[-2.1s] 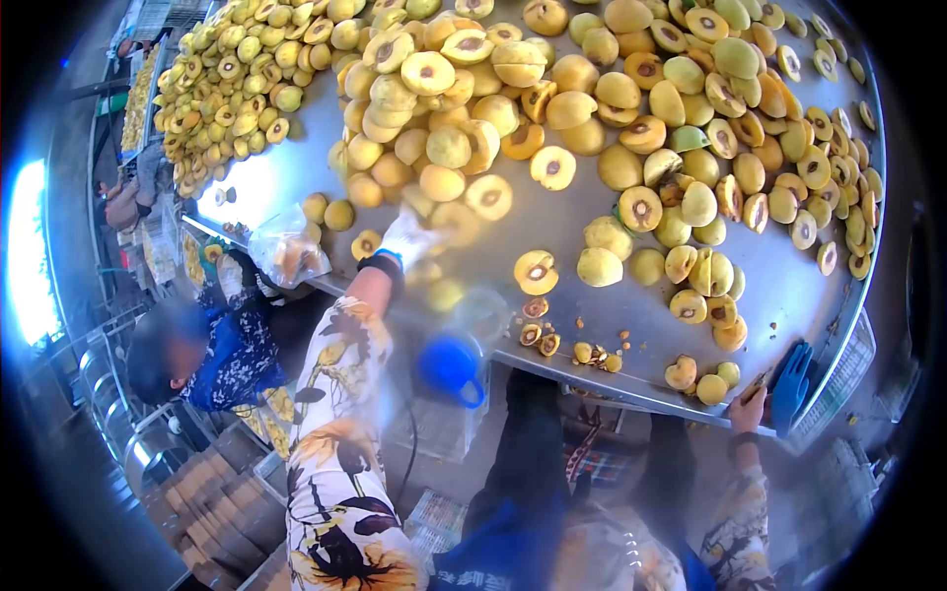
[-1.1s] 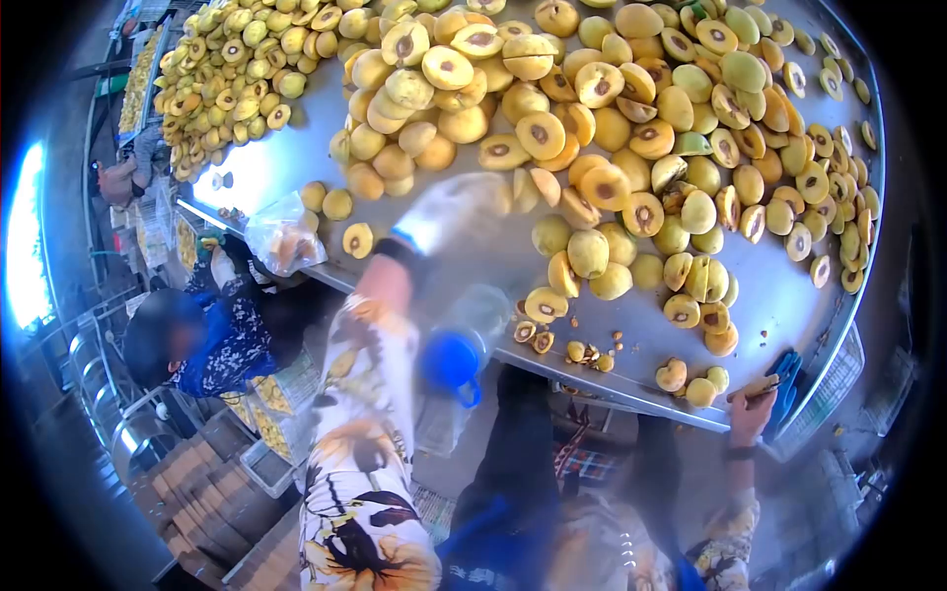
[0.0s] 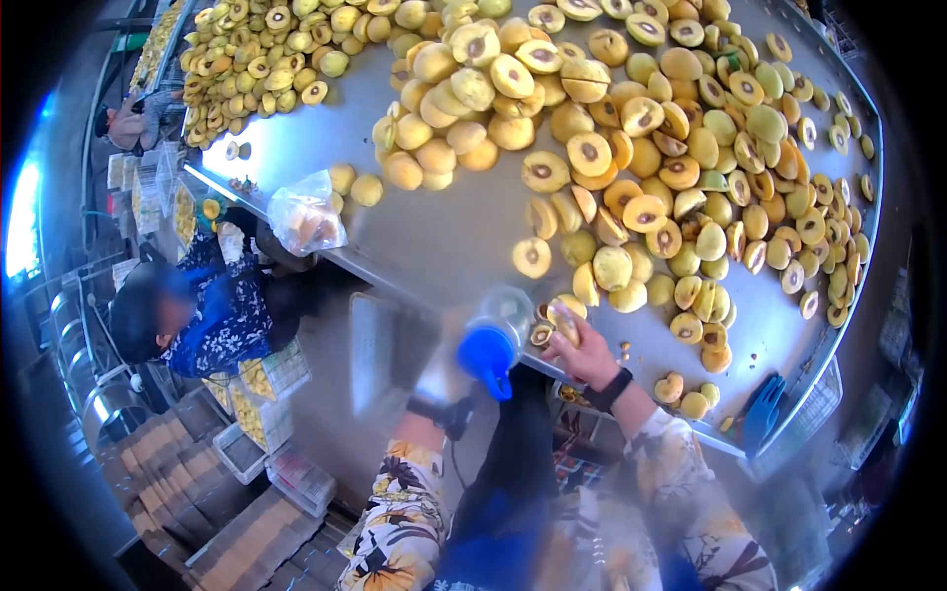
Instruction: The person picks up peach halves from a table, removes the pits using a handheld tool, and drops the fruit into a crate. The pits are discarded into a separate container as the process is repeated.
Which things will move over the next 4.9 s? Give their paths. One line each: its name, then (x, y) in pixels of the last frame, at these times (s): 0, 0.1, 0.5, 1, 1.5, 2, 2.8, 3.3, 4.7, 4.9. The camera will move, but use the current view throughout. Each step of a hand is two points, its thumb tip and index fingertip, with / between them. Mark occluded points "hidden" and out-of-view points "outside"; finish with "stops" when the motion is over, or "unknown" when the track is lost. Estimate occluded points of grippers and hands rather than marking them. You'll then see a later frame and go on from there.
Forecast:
wooden-handled pitting tool: (561, 322) (528, 322) (567, 317) (625, 307) hidden hidden (638, 423) (669, 432) hidden hidden
clear bottle with blue lid: (496, 332) (491, 330) (387, 285) (395, 274) stops
heap of yellow peach halves: (460, 103) (460, 103) (460, 103) (479, 96) (534, 133) (657, 286) (688, 322) stops
left hand: (463, 326)/(480, 316) (458, 321)/(475, 315) (378, 287)/(379, 275) (411, 43)/(387, 33) (515, 60)/(512, 67) (750, 216)/(719, 197) (543, 196)/(500, 177) (628, 151)/(598, 122) (670, 449)/(662, 449) (656, 452)/(653, 451)
right hand: (553, 341)/(558, 309) (521, 331)/(526, 300) (402, 283)/(419, 260) (611, 328)/(613, 308) (644, 425)/(650, 407) (656, 431)/(657, 406) (631, 431)/(633, 400) (659, 443)/(667, 414) (614, 448)/(615, 443) (607, 441)/(609, 437)

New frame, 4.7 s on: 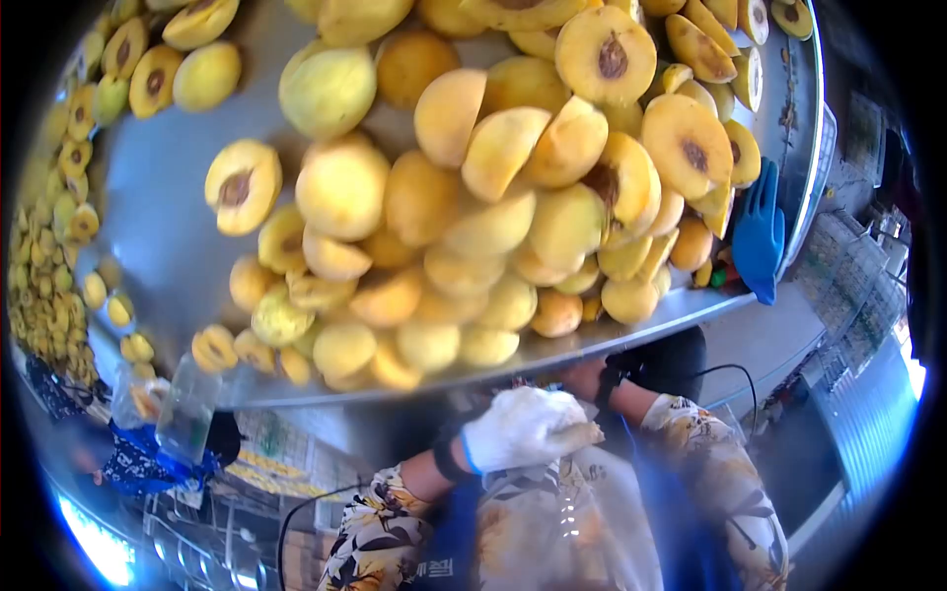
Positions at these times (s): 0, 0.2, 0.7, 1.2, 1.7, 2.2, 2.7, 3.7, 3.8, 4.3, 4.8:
wooden-handled pitting tool: hidden hidden hidden hidden (647, 386) (611, 444) (598, 437) (542, 418) (542, 420) (544, 421) (579, 426)
yellow peach half: hidden hidden hidden hidden hidden (570, 463) (541, 459) (529, 442) (530, 441) (536, 440) (531, 456)
left hand: (585, 436)/(577, 429) (580, 421)/(582, 410) (591, 428)/(595, 413) (635, 472)/(632, 468) (675, 313)/(681, 285) (550, 497)/(580, 444) (554, 466)/(552, 443) (547, 443)/(534, 427) (546, 444)/(529, 426) (533, 453)/(525, 426) (504, 470)/(544, 440)
right hand: (555, 380)/(556, 370) (546, 372)/(547, 362) (554, 327)/(554, 317) (583, 405)/(585, 395) (637, 394)/(647, 387) (593, 459)/(613, 433) (576, 448)/(595, 431) (546, 425)/(558, 421) (545, 426)/(557, 423) (545, 429)/(558, 425) (559, 441)/(574, 420)

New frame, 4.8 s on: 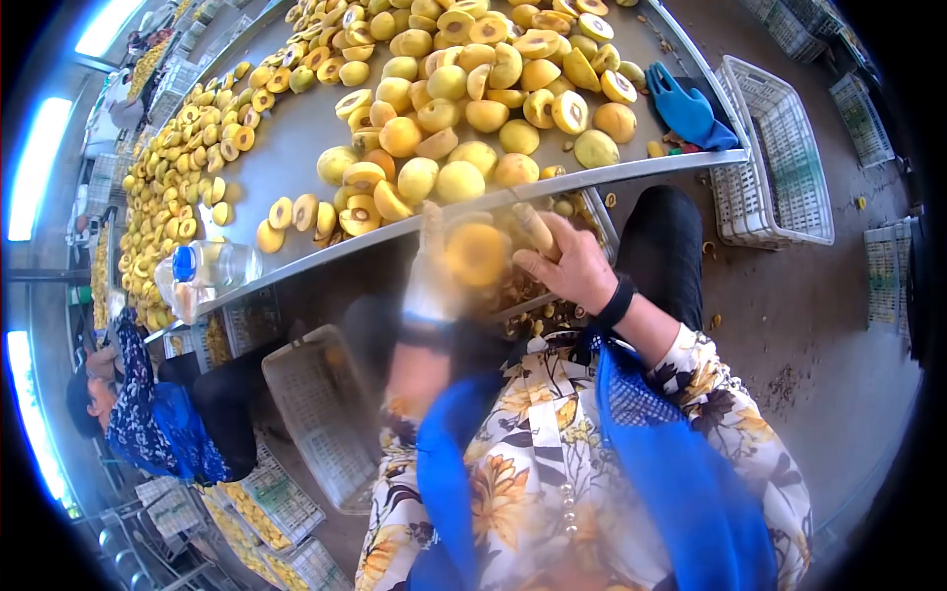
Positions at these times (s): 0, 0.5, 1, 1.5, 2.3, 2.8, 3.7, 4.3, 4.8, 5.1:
wooden-handled pitting tool: (531, 226) (496, 252) (503, 259) (500, 278) (506, 281) (506, 274) (499, 284) (501, 296) (501, 284) (497, 280)
yellow peach half: (476, 254) (469, 241) (473, 242) (474, 263) (481, 258) (490, 242) (488, 247) (496, 247) (496, 243) (492, 236)
left hand: (432, 210)/(485, 218) (416, 224)/(464, 207) (422, 225)/(461, 217) (474, 236)/(478, 235) (491, 242)/(487, 232) (460, 209)/(477, 213) (465, 221)/(474, 222) (464, 220)/(486, 223) (470, 213)/(482, 214) (459, 212)/(474, 211)
right hand: (517, 260)/(526, 222) (489, 269)/(502, 251) (517, 289)/(526, 275) (519, 305)/(525, 290) (514, 305)/(522, 286) (501, 293)/(514, 280) (499, 307)/(501, 297) (501, 334)/(498, 325) (503, 311)/(501, 300) (495, 317)/(491, 306)

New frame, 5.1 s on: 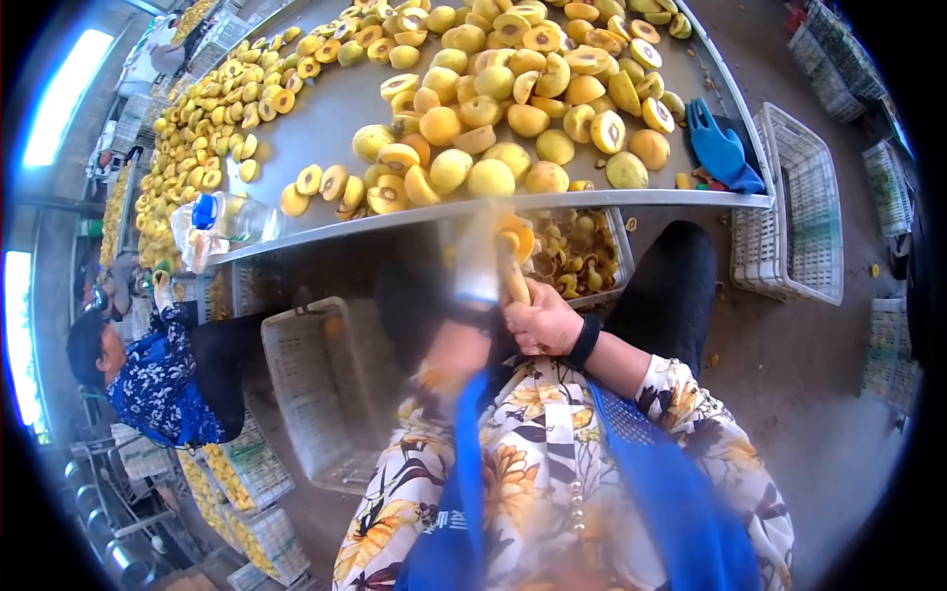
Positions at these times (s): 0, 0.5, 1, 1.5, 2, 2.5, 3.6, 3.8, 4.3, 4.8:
wooden-handled pitting tool: (513, 279) (545, 264) (526, 243) (527, 266) (526, 200) (523, 246) (506, 265) (508, 269) (510, 275) (510, 217)
yellow peach half: (513, 238) (454, 261) (403, 285) (354, 319) (316, 346) stops
yellow peach half: hidden hidden hidden hidden (470, 205) (490, 226) (500, 228) (506, 230) (500, 231) (490, 251)
left hand: (487, 208)/(502, 210) (409, 229)/(454, 235) (377, 253)/(400, 260) (391, 199)/(376, 188) (478, 208)/(459, 178) (446, 206)/(480, 192) (479, 199)/(491, 204) (484, 202)/(498, 212) (465, 206)/(489, 215) (464, 232)/(480, 228)
right hand: (506, 315)/(503, 304) (539, 282)/(552, 269) (518, 268)/(528, 256) (521, 291)/(534, 283) (515, 224)/(529, 184) (519, 269)/(535, 254) (498, 293)/(495, 283) (499, 304)/(499, 295) (495, 304)/(496, 300) (498, 247)/(512, 239)

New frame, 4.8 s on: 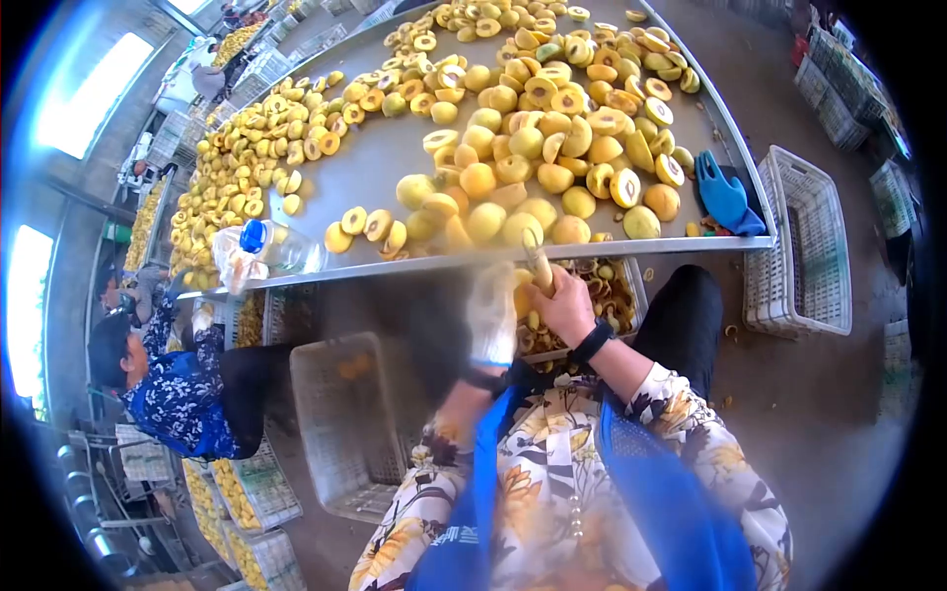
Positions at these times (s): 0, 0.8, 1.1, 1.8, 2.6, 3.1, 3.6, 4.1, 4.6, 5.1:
wooden-handled pitting tool: (539, 263) (544, 298) (557, 288) (538, 290) (533, 309) (525, 303) (538, 311) (536, 312) (577, 309) (546, 310)
yellow peach half: hidden hidden (451, 218) (520, 267) (522, 274) (523, 274) (540, 279) (524, 268) (401, 299) hidden
left hand: (499, 274)/(512, 272) (476, 228)/(455, 219) (468, 231)/(451, 210) (511, 253)/(510, 242) (516, 253)/(515, 253) (499, 245)/(508, 250) (527, 243)/(538, 257) (498, 234)/(528, 251) (369, 291)/(396, 283) (403, 245)/(385, 227)
right hand: (527, 289)/(540, 282) (543, 318)/(560, 311) (546, 307)/(551, 299) (543, 322)/(556, 311) (534, 329)/(535, 313) (527, 331)/(524, 322) (532, 347)/(528, 341) (525, 346)/(525, 338) (564, 327)/(574, 322) (550, 332)/(556, 329)

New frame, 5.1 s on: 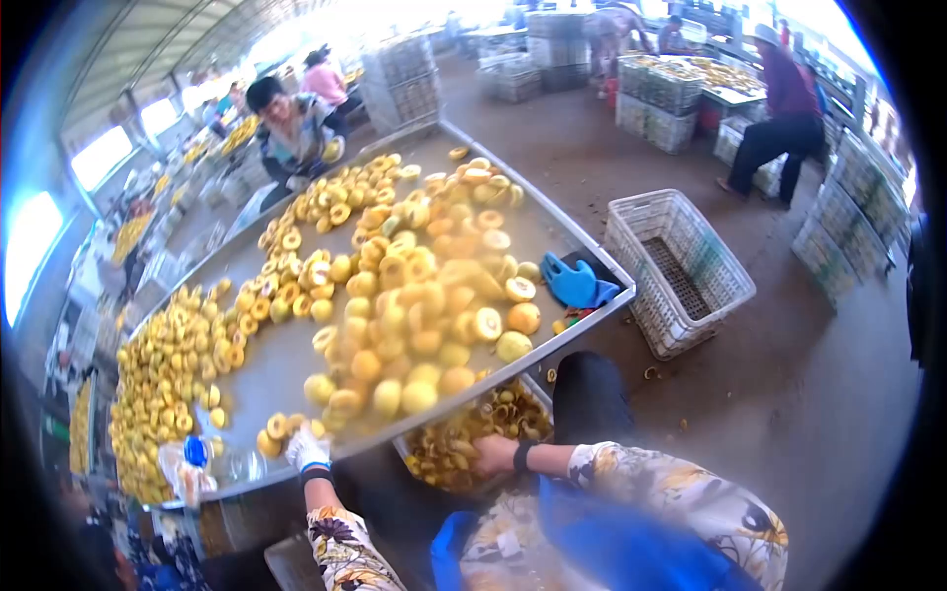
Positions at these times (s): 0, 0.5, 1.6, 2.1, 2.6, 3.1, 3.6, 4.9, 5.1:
wooden-handled pitting tool: (465, 449) (438, 404) (453, 440) (450, 443) (449, 450) (446, 460) (440, 467) (434, 406) (426, 423)
yellow peach half: (314, 430) (420, 436) (415, 441) (421, 437) (420, 434) (426, 434) (370, 458) hidden hidden
yellow peach half: (345, 403) (345, 403) (345, 403) (345, 403) (345, 403) (345, 403) (345, 403) (418, 431) (428, 441)
left hand: (325, 438)/(305, 426) (417, 443)/(420, 424) (391, 424)/(412, 421) (381, 422)/(415, 422) (398, 421)/(411, 413) (411, 421)/(416, 417) (342, 449)/(365, 446) (380, 425)/(403, 405) (397, 423)/(413, 414)
right hand: (476, 465)/(481, 460) (432, 418)/(431, 413) (451, 460)/(458, 455) (461, 462)/(465, 450) (455, 467)/(457, 455) (448, 479)/(450, 479) (444, 487)/(444, 489) (424, 428)/(425, 411) (430, 441)/(423, 416)

